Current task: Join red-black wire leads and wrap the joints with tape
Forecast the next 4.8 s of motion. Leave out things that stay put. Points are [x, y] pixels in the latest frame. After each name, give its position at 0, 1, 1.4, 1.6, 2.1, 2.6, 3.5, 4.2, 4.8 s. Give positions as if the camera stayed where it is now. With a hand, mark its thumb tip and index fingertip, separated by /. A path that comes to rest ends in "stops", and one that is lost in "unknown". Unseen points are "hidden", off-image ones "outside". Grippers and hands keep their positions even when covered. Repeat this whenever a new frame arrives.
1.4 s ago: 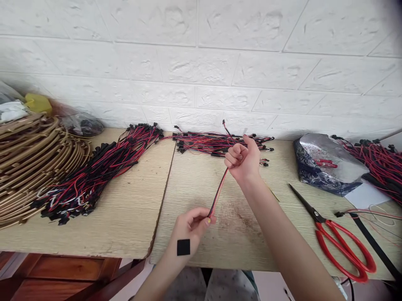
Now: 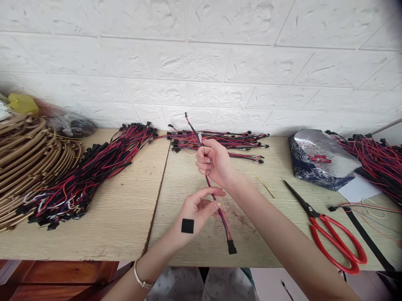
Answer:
red-black wire harness with connectors: [209, 183] [196, 175] [191, 178] [190, 187] [179, 198] [216, 184] [213, 190] [215, 193] [216, 193]
black tape piece with pale underside: [200, 137] [226, 192] [232, 196] [251, 184] [239, 143] [225, 131] [219, 176] [218, 182] [220, 182]
black tape piece with pale underside: [187, 226] [187, 219] [181, 213] [176, 214] [197, 217] [187, 202] [191, 220] [197, 224] [196, 224]
left hand: [222, 203]/[223, 194] [214, 193]/[208, 176] [207, 186]/[203, 181] [206, 191]/[203, 191] [230, 180]/[241, 188] [223, 180]/[228, 185] [216, 187]/[213, 193] [219, 189]/[216, 194] [220, 188]/[218, 198]
right hand: [202, 141]/[206, 158] [228, 192]/[223, 198] [231, 193]/[228, 217] [250, 181]/[249, 207] [231, 142]/[253, 177] [223, 127]/[242, 150] [222, 178]/[220, 185] [218, 183]/[218, 189] [218, 187]/[217, 191]

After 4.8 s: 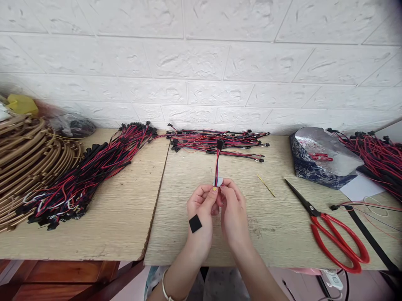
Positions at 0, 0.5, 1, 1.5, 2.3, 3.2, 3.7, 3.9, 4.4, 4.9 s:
red-black wire harness with connectors: [215, 192] [213, 194] [212, 192] [210, 200] [215, 193] [214, 188] [216, 190] [217, 192] [221, 194] [223, 190]
black tape piece with pale underside: [219, 181] [220, 186] [220, 186] [234, 181] [247, 155] [221, 179] [224, 183] [225, 186] [225, 190] [227, 186]
black tape piece with pale underside: [195, 223] [180, 213] [183, 219] [178, 214] [195, 225] [189, 216] [187, 215] [183, 210] [185, 210] [197, 220]
left hand: [220, 187]/[217, 197] [219, 191]/[216, 196] [218, 188]/[214, 196] [219, 190]/[216, 196] [220, 190]/[220, 191] [221, 186]/[218, 193] [222, 188]/[222, 194] [224, 191]/[223, 198] [226, 195]/[224, 199] [228, 189]/[225, 196]
right hand: [217, 186]/[216, 190] [223, 187]/[218, 189] [221, 185]/[218, 190] [235, 180]/[232, 185] [247, 152]/[231, 158] [219, 181]/[218, 186] [228, 187]/[222, 187] [226, 187]/[223, 190] [223, 190]/[224, 190] [225, 186]/[225, 188]

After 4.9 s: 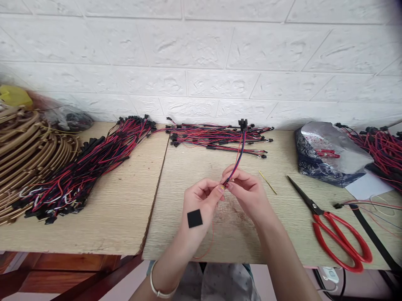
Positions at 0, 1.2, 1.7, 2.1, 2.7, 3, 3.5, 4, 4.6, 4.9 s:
red-black wire harness with connectors: [222, 187] [225, 182] [225, 181] [225, 184] [224, 182] [223, 187] [217, 205] [219, 210] [215, 209] [212, 208]
black tape piece with pale underside: [226, 183] [227, 181] [226, 180] [227, 182] [225, 181] [225, 184] [222, 190] [220, 198] [219, 194] [213, 187]
black tape piece with pale underside: [195, 218] [218, 233] [219, 233] [194, 217] [201, 226] [194, 222] [193, 215] [181, 209] [190, 217] [180, 211]
left hand: [228, 186]/[225, 194] [222, 187]/[228, 196] [224, 187]/[230, 191] [226, 187]/[229, 190] [223, 186]/[226, 190] [220, 184]/[225, 182] [220, 189]/[223, 193] [220, 190]/[221, 196] [217, 192]/[218, 196] [213, 184]/[212, 184]
right hand: [224, 183]/[224, 186] [227, 184]/[231, 187] [227, 181]/[229, 181] [230, 183]/[229, 182] [228, 182]/[232, 189] [226, 186]/[227, 193] [223, 193]/[226, 204] [222, 198]/[225, 202] [223, 195]/[226, 205] [220, 192]/[217, 191]

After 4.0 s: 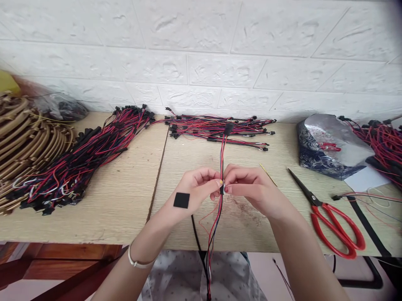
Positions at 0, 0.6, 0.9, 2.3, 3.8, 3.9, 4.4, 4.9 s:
red-black wire harness with connectors: [220, 201] [217, 200] [214, 199] [223, 187] [226, 186] [227, 188] [223, 182] [217, 178]
black tape piece with pale underside: [222, 189] [220, 185] [215, 178] [223, 187] [224, 184] [224, 186] [221, 181] [196, 158]
black tape piece with pale underside: [182, 200] [191, 208] [181, 202] [169, 207] [182, 214] [180, 213] [187, 211] [164, 186]
left hand: [222, 181]/[223, 187] [218, 184]/[219, 187] [215, 175]/[214, 175] [217, 185]/[219, 190] [224, 181]/[217, 183] [221, 182]/[217, 183] [221, 177]/[216, 182] [195, 148]/[192, 155]
right hand: [224, 189]/[227, 193] [225, 186]/[228, 196] [222, 183]/[219, 183] [221, 193]/[222, 190] [230, 189]/[230, 183] [231, 191]/[235, 179] [224, 182]/[219, 186] [228, 196]/[230, 210]

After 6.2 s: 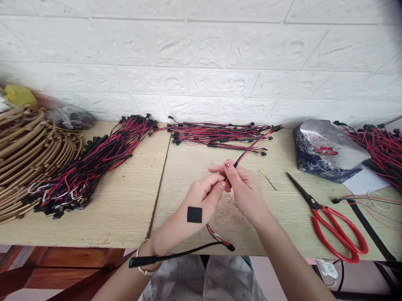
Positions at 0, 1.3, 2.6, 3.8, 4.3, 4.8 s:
red-black wire harness with connectors: [226, 177] [214, 186] [218, 191] [211, 182] stops
black tape piece with pale underside: [236, 165] [242, 153] [239, 147] [219, 148] stops
black tape piece with pale underside: [195, 215] [204, 223] [248, 155] [212, 185] stops
left hand: [226, 183]/[223, 195] [213, 202]/[208, 206] [217, 196]/[219, 201] [211, 191]/[212, 190] [212, 190]/[215, 189] [213, 191]/[218, 187]
right hand: [227, 161]/[209, 171] [208, 218]/[194, 219] [231, 164]/[249, 160] [220, 186]/[218, 193] [214, 185]/[216, 191] [215, 185]/[217, 193]

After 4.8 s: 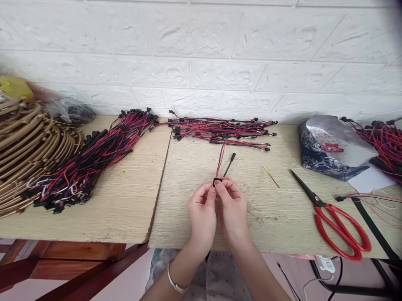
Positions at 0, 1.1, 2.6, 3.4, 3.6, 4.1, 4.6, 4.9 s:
red-black wire harness with connectors: [216, 179] [215, 180] [224, 186] [223, 185] [224, 187] [230, 193] [231, 189] [228, 192]
black tape piece with pale underside: [224, 144] [227, 149] [253, 146] [261, 149] [260, 149] hidden hidden hidden
black tape piece with pale underside: [217, 181] [216, 180] [223, 185] [223, 182] [224, 184] [230, 193] [231, 190] [227, 193]
left hand: [216, 187]/[220, 183] [211, 187]/[210, 178] [217, 194]/[215, 186] [223, 188]/[225, 190] [224, 189]/[226, 192] [229, 198]/[227, 204] [229, 192]/[230, 200] [228, 192]/[225, 203]
right hand: [217, 182]/[219, 189] [218, 187]/[215, 187] [227, 186]/[232, 185] [226, 188]/[228, 187] [227, 189]/[227, 188] [231, 195]/[234, 193] [232, 191]/[234, 190] [228, 193]/[231, 192]

